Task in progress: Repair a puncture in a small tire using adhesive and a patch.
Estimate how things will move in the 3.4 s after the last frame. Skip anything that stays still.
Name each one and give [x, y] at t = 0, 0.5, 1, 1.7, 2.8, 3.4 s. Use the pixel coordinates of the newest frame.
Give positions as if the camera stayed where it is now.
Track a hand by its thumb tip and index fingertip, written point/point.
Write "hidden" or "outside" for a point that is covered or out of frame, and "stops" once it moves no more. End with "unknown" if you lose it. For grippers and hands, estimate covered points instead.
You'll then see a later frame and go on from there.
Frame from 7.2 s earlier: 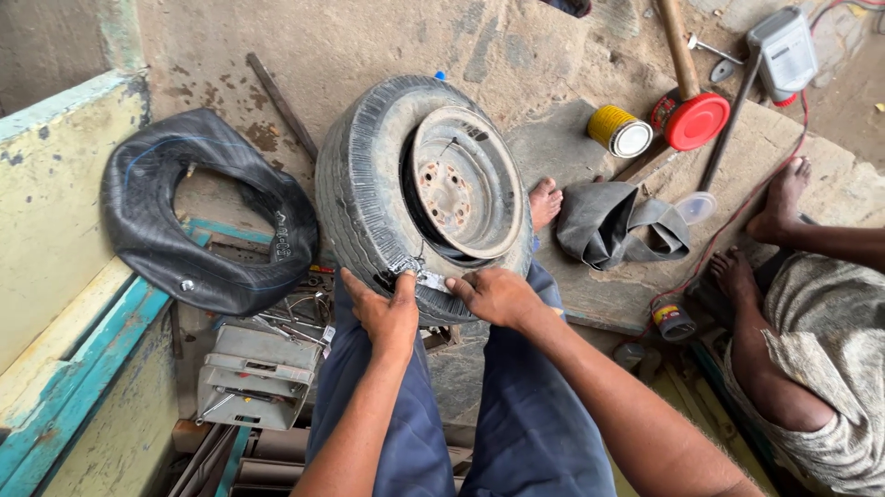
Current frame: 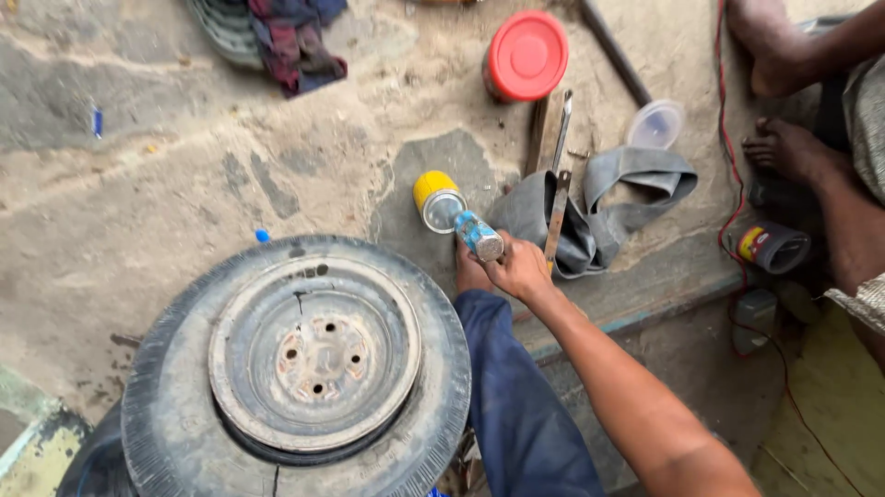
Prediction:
blue-headed hammer with wooden handle: [487, 243] [498, 209] [456, 247] [451, 253] [493, 227] [476, 229]
right hand: [479, 254]/[493, 240] [498, 222]/[506, 202] [463, 231]/[472, 210] [462, 222]/[484, 203] [502, 203]/[511, 201] [492, 192]/[508, 198]

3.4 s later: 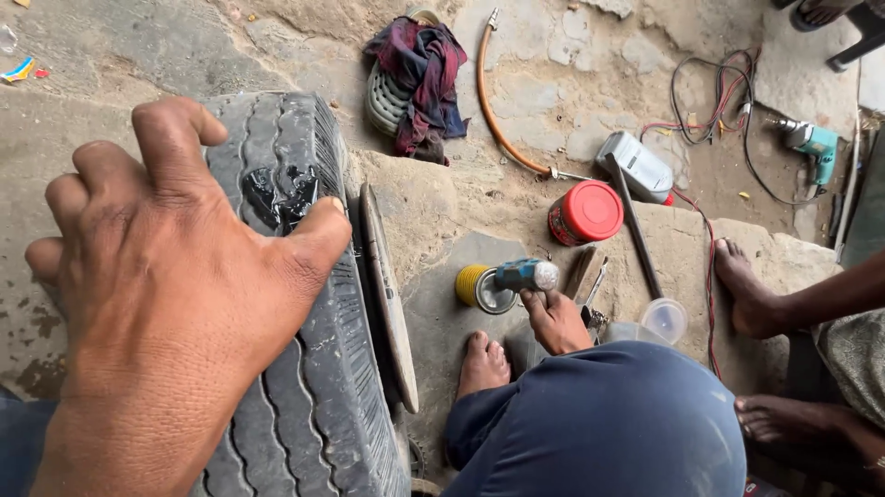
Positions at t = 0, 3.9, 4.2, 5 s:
small tire on metal rim: [283, 318] hidden hidden [287, 237]
blue-headed hammer with wooden handle: [532, 280] [590, 450] stops
flat wooden block: [585, 273] [532, 242] [545, 242] [622, 274]
right hand: [524, 290]/[532, 306] [514, 305]/[536, 264] [521, 294]/[543, 256] [530, 288]/[584, 256]

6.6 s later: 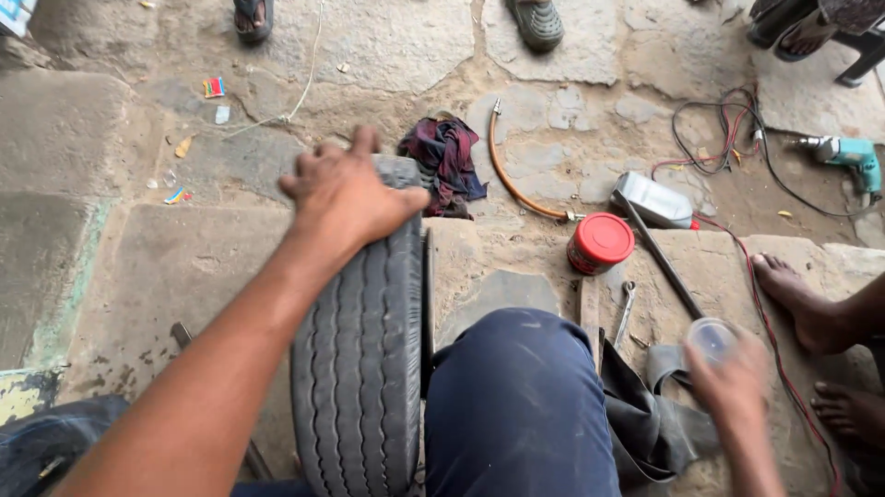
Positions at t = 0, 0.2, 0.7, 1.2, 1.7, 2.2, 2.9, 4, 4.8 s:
small tire on metal rim: [362, 331] [364, 331] [303, 331] [292, 331] [297, 330] [298, 326] [299, 330] [298, 345] [293, 350]
left hand: [420, 205]/[364, 143] [429, 206]/[377, 136] [344, 252]/[328, 175] [328, 315]/[311, 226] [342, 316]/[322, 226] [340, 326]/[320, 237] [355, 349]/[328, 244] [355, 350]/[335, 256] [349, 349]/[332, 268]
right hand: [680, 345]/[721, 322] [498, 252]/[517, 177] [396, 276]/[353, 163] [355, 333]/[348, 199] [367, 329]/[362, 205] [425, 328]/[374, 195] [404, 384]/[353, 322] [408, 377]/[348, 330] [417, 373]/[367, 320]

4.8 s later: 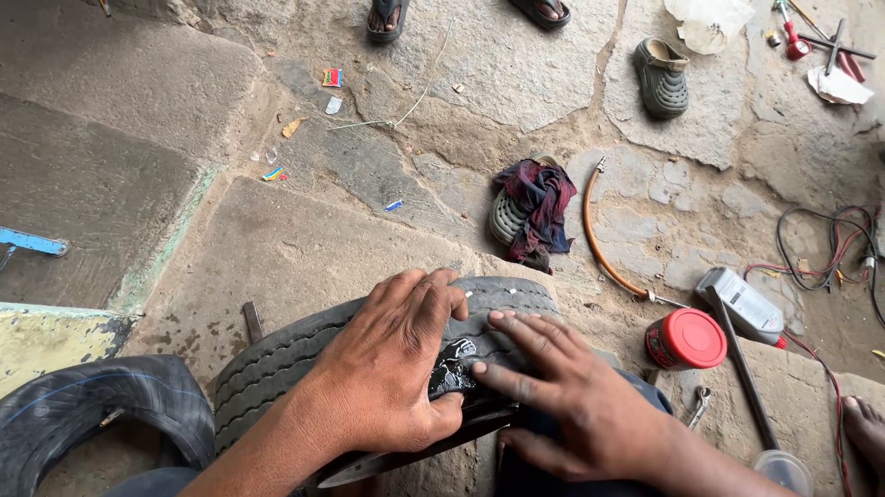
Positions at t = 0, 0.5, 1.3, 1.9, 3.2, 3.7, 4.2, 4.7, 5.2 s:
small tire on metal rim: [394, 380] [392, 379] [393, 375] [448, 351] hidden hidden [501, 346] [435, 360] [446, 363]
left hand: [451, 395]/[455, 305] [446, 392]/[447, 305] [442, 382]/[439, 298] [434, 368]/[441, 286] unknown
right hand: [512, 438]/[478, 368] [494, 442]/[467, 387] [500, 446]/[470, 397] [470, 260]/[483, 279] [529, 219]/[525, 233] unknown

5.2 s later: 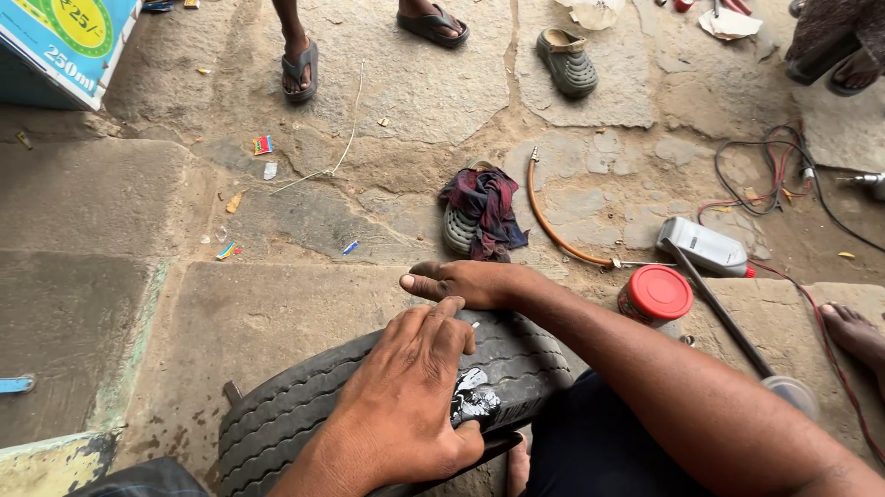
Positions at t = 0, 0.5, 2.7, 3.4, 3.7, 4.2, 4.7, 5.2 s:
small tire on metal rim: [394, 407] [399, 408] [389, 404] [400, 388] [407, 388] [399, 394] [400, 395] [391, 405]
left hand: [463, 419]/[458, 344] [469, 425]/[460, 342] [227, 370]/[125, 312] [279, 375]/[253, 357] [255, 336]/[240, 314] [250, 321]/[214, 264] [244, 308]/[228, 272] [422, 465]/[421, 346]

